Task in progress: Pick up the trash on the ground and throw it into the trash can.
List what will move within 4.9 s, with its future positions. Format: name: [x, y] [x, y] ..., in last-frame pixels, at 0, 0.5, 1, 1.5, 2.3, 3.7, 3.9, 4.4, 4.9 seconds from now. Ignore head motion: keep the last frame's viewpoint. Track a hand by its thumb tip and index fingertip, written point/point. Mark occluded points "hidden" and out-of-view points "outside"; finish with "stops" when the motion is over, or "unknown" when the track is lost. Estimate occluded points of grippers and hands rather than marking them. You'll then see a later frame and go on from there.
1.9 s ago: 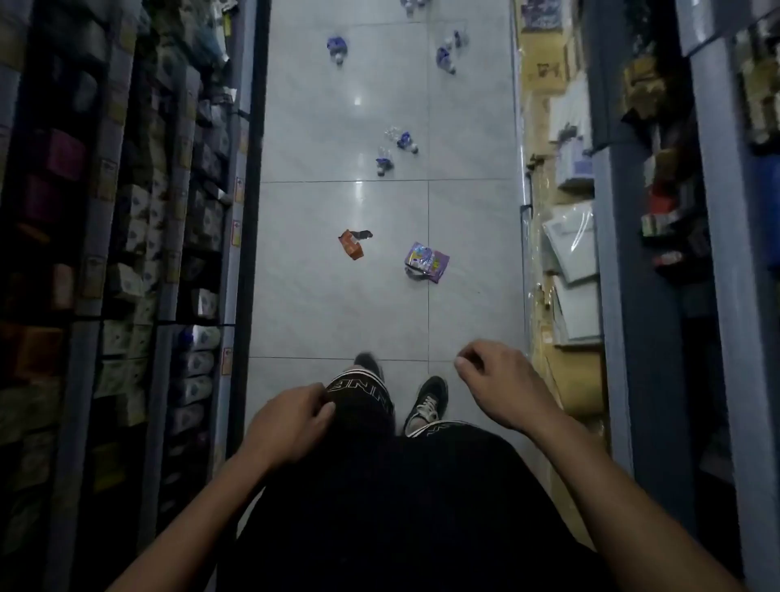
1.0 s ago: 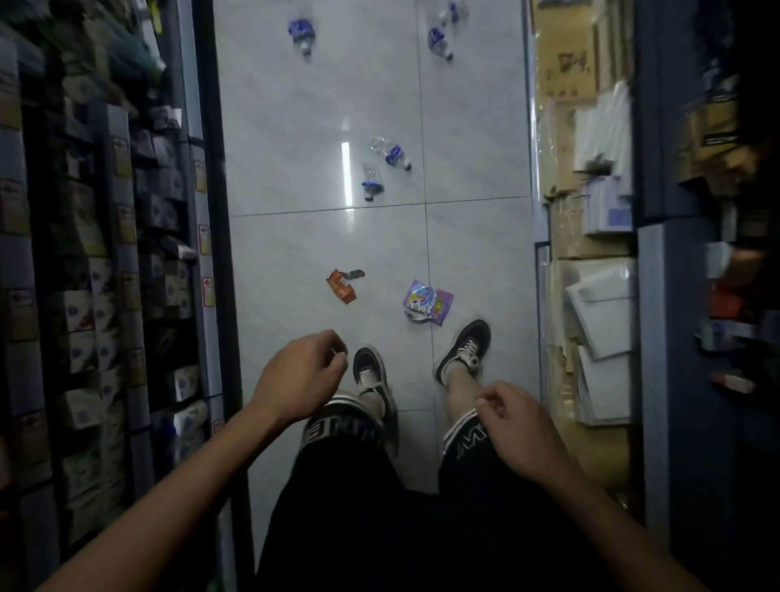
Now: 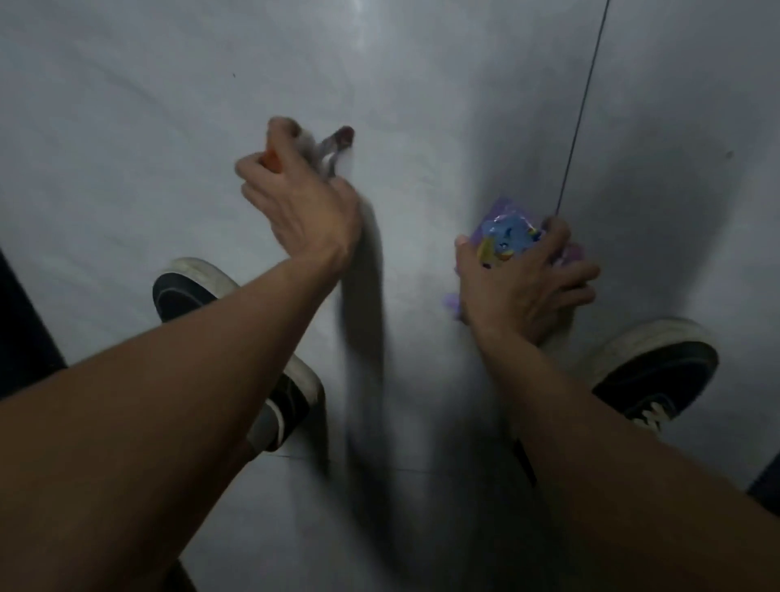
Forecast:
torn orange wrapper: [305, 151] [359, 374] hidden hidden hidden outside outside hidden hidden
purple snack bag: [512, 242] [635, 458] hidden hidden hidden outside outside outside outside
left hand: [329, 184]/[299, 138] [364, 507]/[347, 299] unknown
right hand: [467, 249]/[543, 230] outside unknown

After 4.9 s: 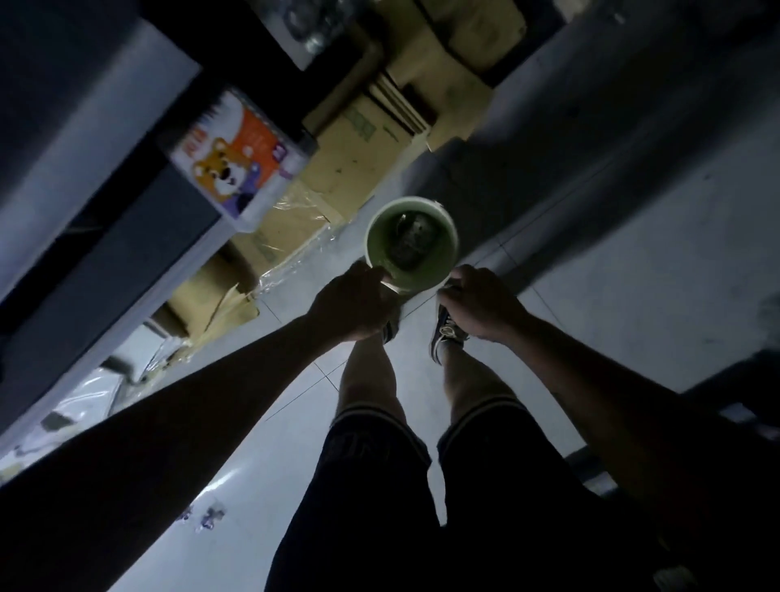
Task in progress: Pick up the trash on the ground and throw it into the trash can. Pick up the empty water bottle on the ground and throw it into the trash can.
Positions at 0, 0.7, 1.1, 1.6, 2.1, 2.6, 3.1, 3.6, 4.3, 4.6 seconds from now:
left hand: [394, 295]/[389, 277] outside/[281, 564] outside outside outside outside outside outside outside outside
right hand: [440, 289]/[453, 280] [372, 527]/[365, 470] outside outside outside outside outside outside outside outside

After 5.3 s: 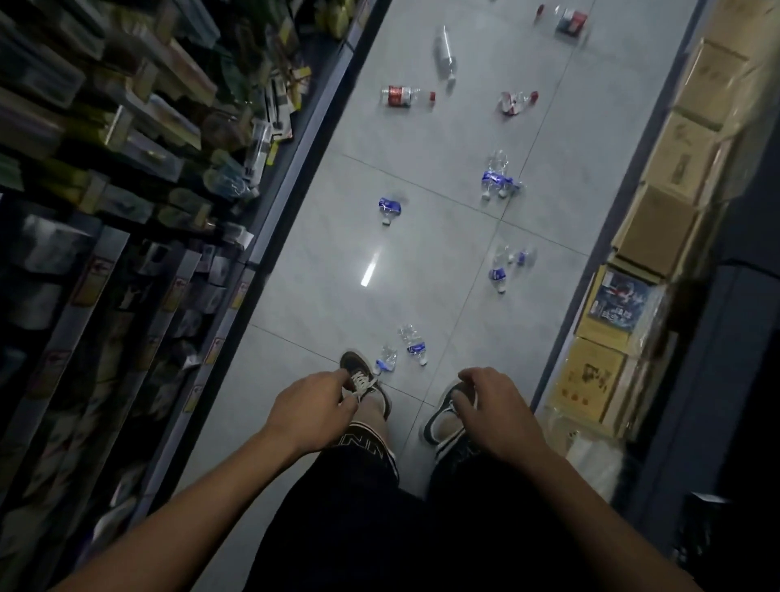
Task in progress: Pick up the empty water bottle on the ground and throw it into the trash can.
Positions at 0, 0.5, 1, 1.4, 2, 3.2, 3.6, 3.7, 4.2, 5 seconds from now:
small crushed blue-label bottle: [386, 361] [386, 361] [391, 354] [394, 339] [425, 294] [453, 440] outside outside outside outside
crushed clear blue-label bottle: [414, 345] [414, 345] [406, 341] [407, 335] [455, 298] [452, 565] outside outside outside outside
left hand: [356, 388]/[354, 381] [391, 343]/[387, 342] [399, 359]/[386, 346] [398, 345]/[387, 332] [425, 324]/[422, 289] [431, 464]/[473, 444] outside outside outside outside
right hand: [454, 387]/[458, 373] [406, 355]/[411, 348] [403, 353]/[413, 335] [406, 350]/[413, 324] [458, 322]/[463, 277] [416, 580]/outside outside outside outside outside

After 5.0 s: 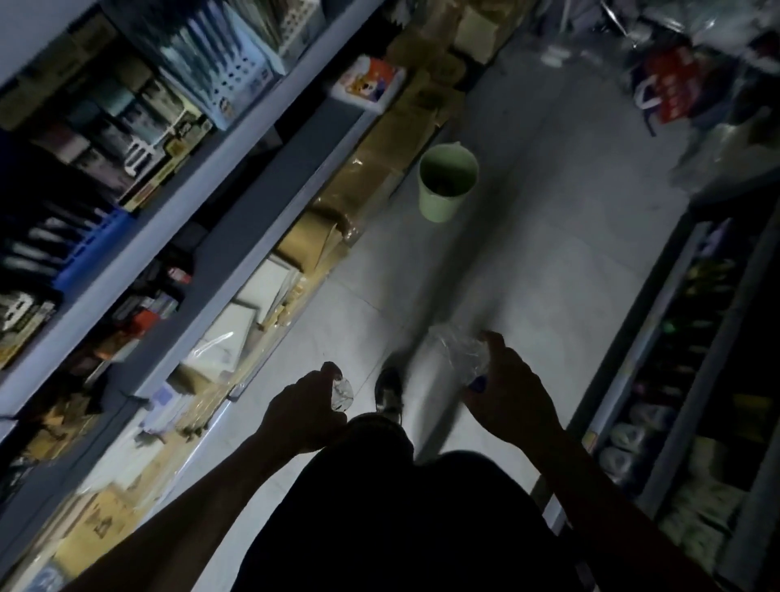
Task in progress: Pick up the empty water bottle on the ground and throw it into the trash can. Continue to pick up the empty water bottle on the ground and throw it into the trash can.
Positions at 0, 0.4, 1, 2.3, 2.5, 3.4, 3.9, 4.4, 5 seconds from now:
small crushed blue-label bottle: [340, 394] [415, 259] [492, 148] [485, 86] [462, 144] hidden hidden hidden hidden
crushed clear blue-label bottle: [464, 358] [530, 299] [622, 147] [529, 89] [489, 135] hidden hidden hidden hidden
left hand: [340, 407]/[340, 371] [416, 265]/[425, 238] [497, 153]/[491, 138] [498, 90]/[479, 86] [465, 134]/[451, 141] [493, 129]/[487, 136] [561, 111]/[553, 121] [637, 159]/[628, 174] [689, 194]/[678, 209]
right hand: [465, 383]/[482, 330] [521, 319]/[553, 281] [616, 164]/[634, 131] [536, 95]/[541, 100] [489, 141]/[495, 148] [520, 120]/[516, 126] [581, 79]/[568, 85] [616, 97]/[600, 105] [619, 127]/[593, 140]

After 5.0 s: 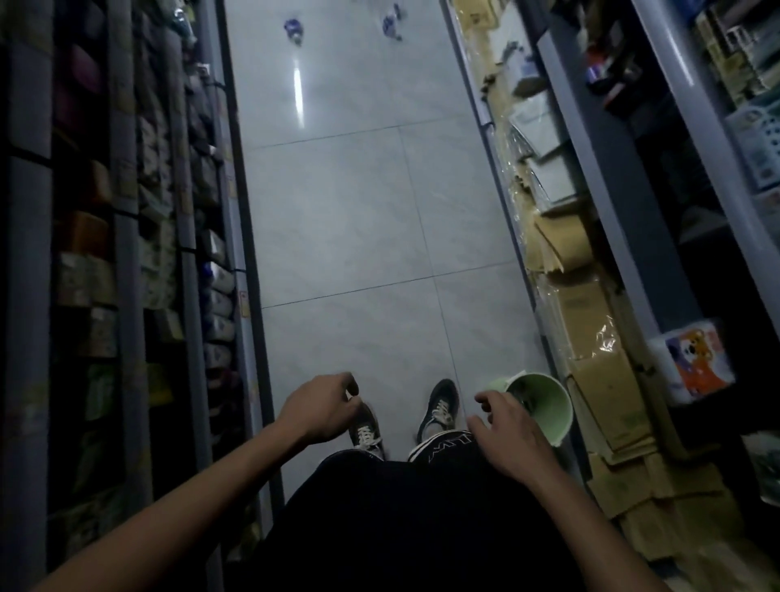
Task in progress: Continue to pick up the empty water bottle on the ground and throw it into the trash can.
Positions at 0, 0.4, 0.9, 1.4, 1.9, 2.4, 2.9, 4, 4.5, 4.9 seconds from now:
left hand: [362, 390]/[357, 387] [385, 338]/[378, 337] [334, 243]/[329, 248] [332, 85]/[329, 96] [342, 5]/[337, 20] outside outside outside outside [355, 8]/[354, 14]
right hand: [471, 410]/[476, 396] [491, 330]/[493, 318] [437, 186]/[439, 181] [454, 119]/[460, 120] [448, 4]/[451, 12] outside outside outside outside [378, 12]/[386, 11]

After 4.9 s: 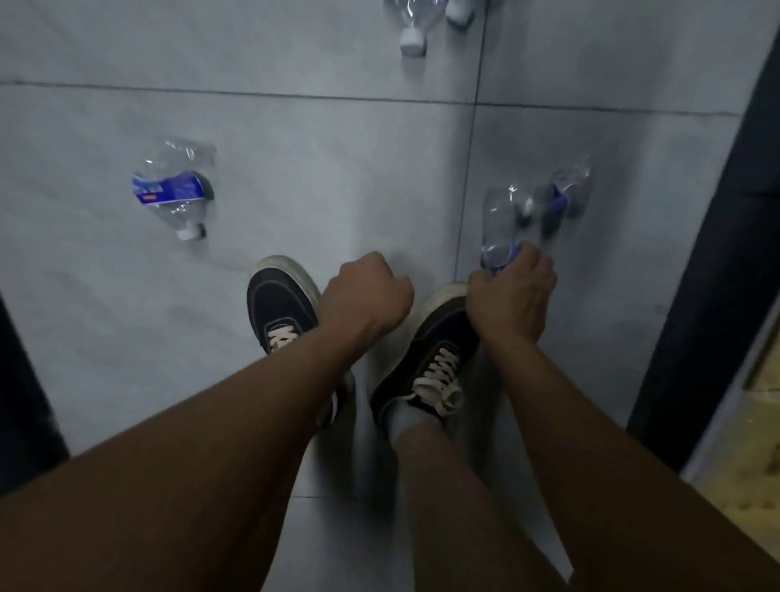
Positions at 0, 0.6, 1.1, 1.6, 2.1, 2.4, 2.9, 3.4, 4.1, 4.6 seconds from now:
flattened clear blue-label bottle: [501, 234] [434, 209] [363, 220] [536, 367] hidden hidden hidden hidden outside outside
squashed short blue-label bottle: [172, 188] [172, 188] [222, 209] hidden hidden hidden hidden hidden hidden hidden
left hand: [393, 278]/[387, 286] [243, 223]/[210, 197] [241, 224]/[206, 187] unknown
right hand: [483, 272]/[517, 250] [401, 234]/[423, 232] [334, 250]/[353, 223] unknown

